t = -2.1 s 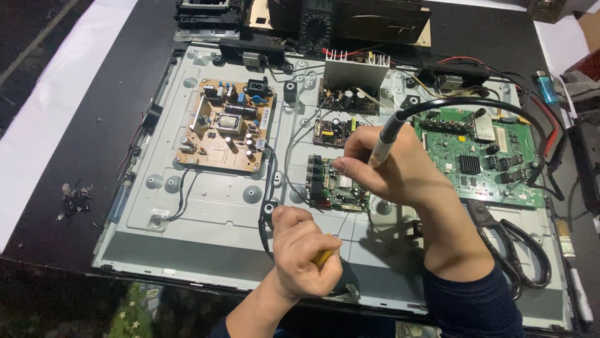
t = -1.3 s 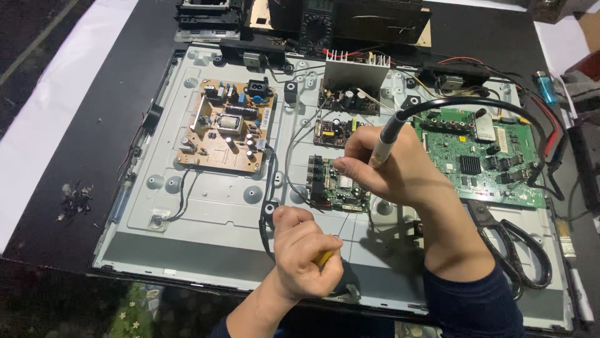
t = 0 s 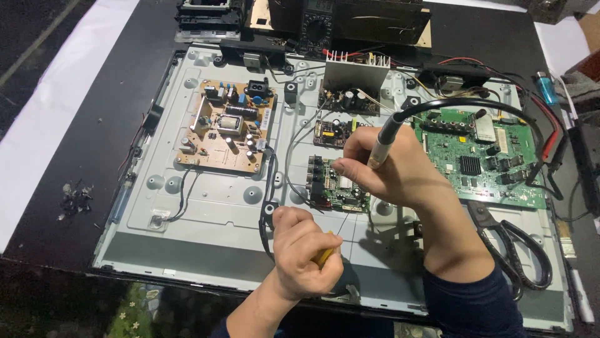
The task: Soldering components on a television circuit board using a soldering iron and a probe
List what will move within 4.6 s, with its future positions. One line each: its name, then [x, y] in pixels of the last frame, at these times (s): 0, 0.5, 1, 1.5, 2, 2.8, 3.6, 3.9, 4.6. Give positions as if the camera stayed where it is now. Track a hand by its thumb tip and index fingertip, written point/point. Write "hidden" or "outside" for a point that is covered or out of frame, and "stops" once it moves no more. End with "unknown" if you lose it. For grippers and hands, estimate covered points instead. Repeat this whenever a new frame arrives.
white and gray soldering iron: [377, 156] [378, 157] [377, 156] [378, 156] [389, 154] [388, 159] stops
yellow spool of solder wire: [323, 254] [323, 255] [323, 255] [323, 255] [322, 255] [307, 258] [294, 237] stops
left hand: [327, 245]/[335, 241] [328, 243]/[335, 242] [327, 244]/[335, 242] [326, 244]/[335, 242] [325, 243]/[332, 242] [313, 250]/[319, 245] [305, 230]/[311, 230] [312, 225]/[314, 224] [312, 224]/[315, 223]

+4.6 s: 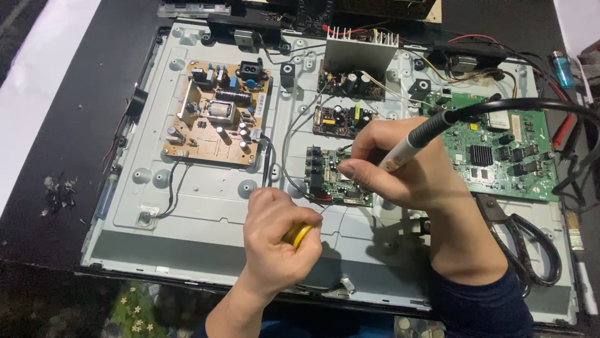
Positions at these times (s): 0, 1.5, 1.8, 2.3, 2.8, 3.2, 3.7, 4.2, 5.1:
white and gray soldering iron: [396, 158] [392, 157] [392, 157] [392, 157] [392, 157] [391, 157] [392, 156] [408, 154] [398, 156]

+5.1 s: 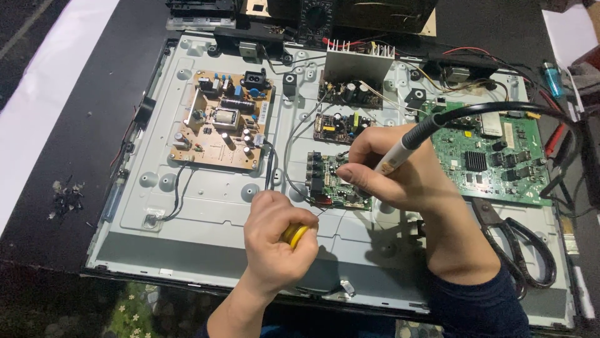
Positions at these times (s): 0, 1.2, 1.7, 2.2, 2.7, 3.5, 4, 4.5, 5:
white and gray soldering iron: [392, 160] [389, 156] [390, 158] [386, 160] [382, 159] [378, 161] [384, 158] [394, 158] [376, 174]
yellow spool of solder wire: [294, 235] [278, 216] [276, 217] [275, 219] [287, 232] [306, 245] [284, 246] [259, 237] [269, 240]
left hand: [308, 227]/[312, 224] [291, 211]/[296, 210] [289, 211]/[294, 210] [288, 212]/[293, 213] [298, 224]/[303, 222] [309, 233]/[317, 231] [293, 233]/[300, 230] [273, 230]/[278, 228] [282, 231]/[283, 227]
right hand: [338, 171]/[355, 172] [333, 165]/[349, 168] [332, 165]/[349, 168] [329, 165]/[348, 168] [327, 167]/[346, 167] [324, 167]/[341, 169] [328, 166]/[346, 166] [332, 165]/[348, 168] [320, 178]/[338, 179]

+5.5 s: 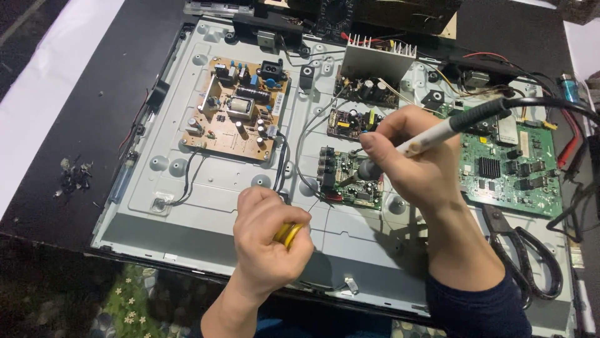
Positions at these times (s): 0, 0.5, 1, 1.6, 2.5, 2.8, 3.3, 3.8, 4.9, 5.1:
white and gray soldering iron: [419, 143] [416, 141] [413, 143] [422, 133] [423, 124] [424, 124] [426, 125] [430, 123] stops
yellow spool of solder wire: [288, 234] [290, 239] [290, 237] [289, 235] [289, 235] [287, 238] [273, 240] [279, 239] [283, 240] [277, 241]
left hand: [300, 225]/[304, 223] [299, 229]/[306, 227] [302, 226]/[306, 226] [299, 228]/[305, 226] [301, 228]/[305, 225] [298, 232]/[304, 228] [285, 232]/[293, 231] [291, 231]/[296, 229] stops
right hand: [363, 134]/[379, 145] [361, 134]/[377, 148] [357, 138]/[374, 151] [365, 128]/[377, 139] [368, 123]/[379, 136] [368, 125]/[379, 137] [370, 124]/[382, 135] [374, 122]/[386, 132] stops

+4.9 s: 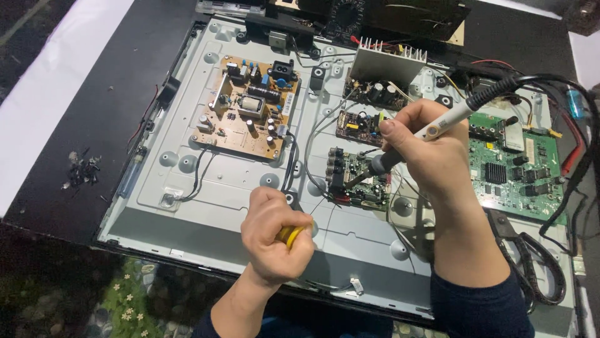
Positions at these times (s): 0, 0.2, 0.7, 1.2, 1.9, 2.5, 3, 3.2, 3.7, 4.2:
white and gray soldering iron: [438, 127] [441, 127] [439, 132] [433, 133] [459, 130] [442, 142] [456, 138] [448, 141] [432, 143] [440, 146]
yellow spool of solder wire: [290, 236] [283, 236] [280, 234] [281, 231] [287, 252] [285, 249] [290, 252] [299, 251] [305, 244] [316, 249]
left hand: [300, 232]/[307, 230] [297, 230]/[303, 228] [292, 229]/[295, 223] [294, 226]/[297, 223] [295, 240]/[301, 240] [293, 237]/[301, 236] [297, 240]/[305, 240] [305, 241]/[315, 239] [312, 232]/[319, 230] [324, 241]/[332, 237]
right hand: [381, 124]/[392, 133] [384, 123]/[396, 131] [380, 129]/[393, 135] [376, 131]/[388, 137] [399, 125]/[410, 133] [382, 141]/[395, 149] [395, 137]/[408, 145] [387, 141]/[400, 148] [373, 142]/[387, 149] [379, 148]/[396, 156]

